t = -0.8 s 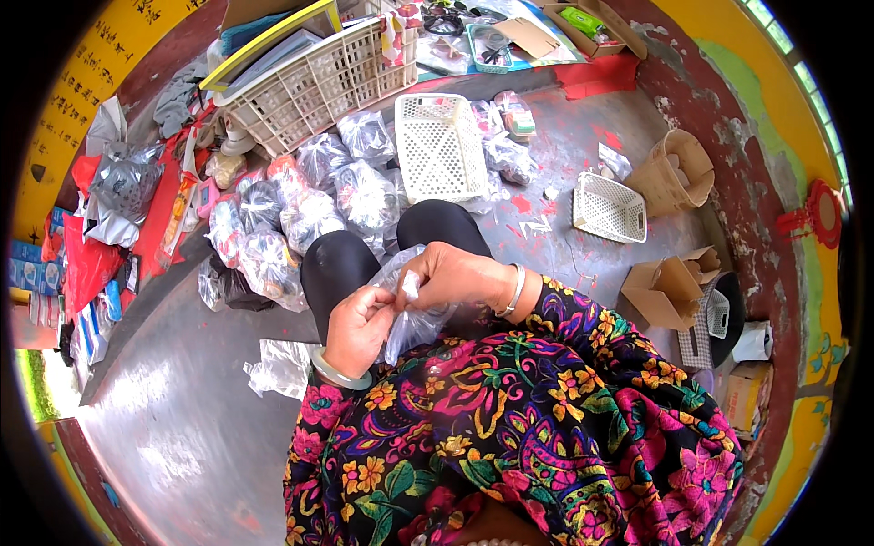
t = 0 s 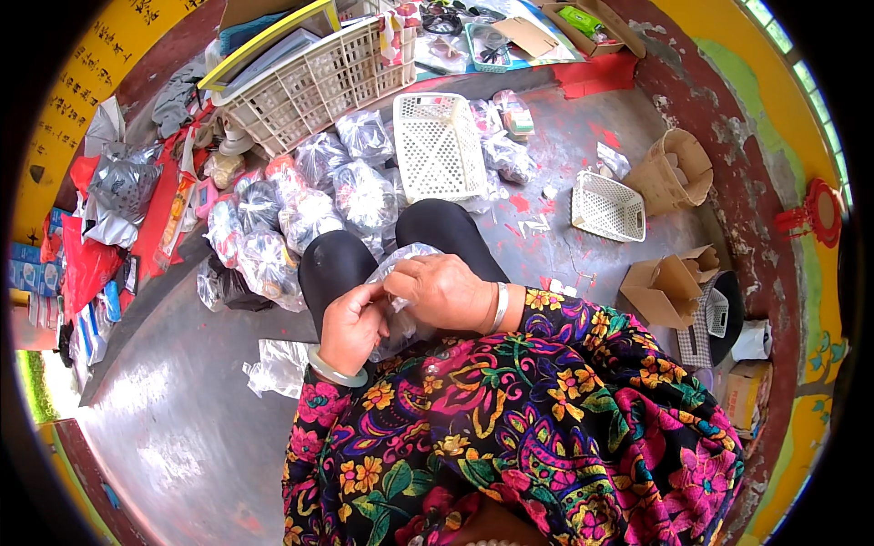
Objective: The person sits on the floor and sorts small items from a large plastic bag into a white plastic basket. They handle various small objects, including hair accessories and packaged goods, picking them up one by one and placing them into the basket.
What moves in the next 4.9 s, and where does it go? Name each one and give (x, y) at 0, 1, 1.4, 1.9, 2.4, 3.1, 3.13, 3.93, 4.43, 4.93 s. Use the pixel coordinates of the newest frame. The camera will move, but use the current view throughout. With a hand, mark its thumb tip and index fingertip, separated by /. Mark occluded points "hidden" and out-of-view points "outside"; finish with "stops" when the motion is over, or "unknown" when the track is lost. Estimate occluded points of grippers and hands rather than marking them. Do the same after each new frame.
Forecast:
knotted clear plastic bag of small items: (406, 311) (412, 293) (417, 284) (421, 281) (430, 283) (421, 300) (420, 302) (442, 157) (413, 111) (412, 115)
large white perforated plastic basket: (438, 146) (438, 146) (440, 147) (576, 172) (613, 199) stops
left hand: (377, 305)/(392, 291) (370, 308)/(348, 271) (376, 312)/(359, 275) (382, 307)/(363, 270) (397, 316)/(376, 279) (378, 320)/(373, 285) (375, 318)/(370, 282) (312, 304)/(294, 276) (317, 322)/(306, 300) (308, 323)/(302, 305)
right hand: (404, 299)/(398, 288) (481, 178)/(500, 168) (473, 187)/(474, 197) (576, 221)/(569, 220) (508, 200)/(498, 200) (446, 265)/(416, 236) (449, 267)/(415, 238) (487, 166)/(474, 157) (438, 126)/(438, 125) (429, 123)/(437, 101)

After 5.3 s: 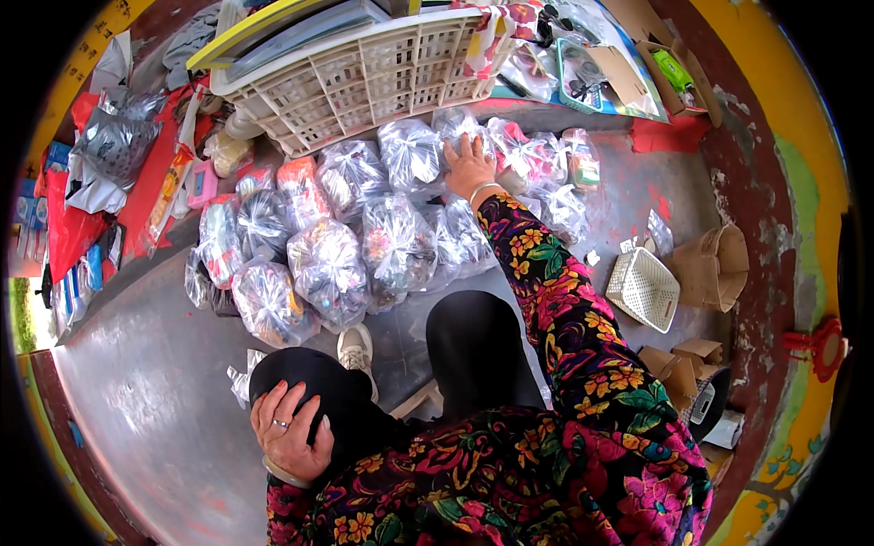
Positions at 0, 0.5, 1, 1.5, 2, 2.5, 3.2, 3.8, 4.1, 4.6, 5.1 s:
flat empty clear plastic bag: (242, 381) (242, 381) (242, 381) (242, 381) (242, 381) (242, 381) (242, 381) (266, 377) (268, 375) (282, 428) (255, 457)
left hand: (320, 423)/(313, 404) (317, 419)/(310, 403) (326, 423)/(317, 409) (283, 293)/(259, 273) (302, 281)/(278, 259) (295, 272)/(271, 249) (305, 311)/(275, 297) (307, 384)/(291, 366) (307, 378)/(298, 360) (317, 432)/(308, 426) (280, 359)/(282, 357)
right hand: (451, 173)/(449, 142) (449, 168)/(450, 140) (407, 256)/(376, 226) (435, 334)/(419, 311) (436, 337)/(428, 316) (434, 337)/(426, 318) (434, 336)/(428, 318) (495, 302)/(492, 283) (507, 298)/(506, 280) (516, 305)/(517, 288) (574, 339)/(578, 342)

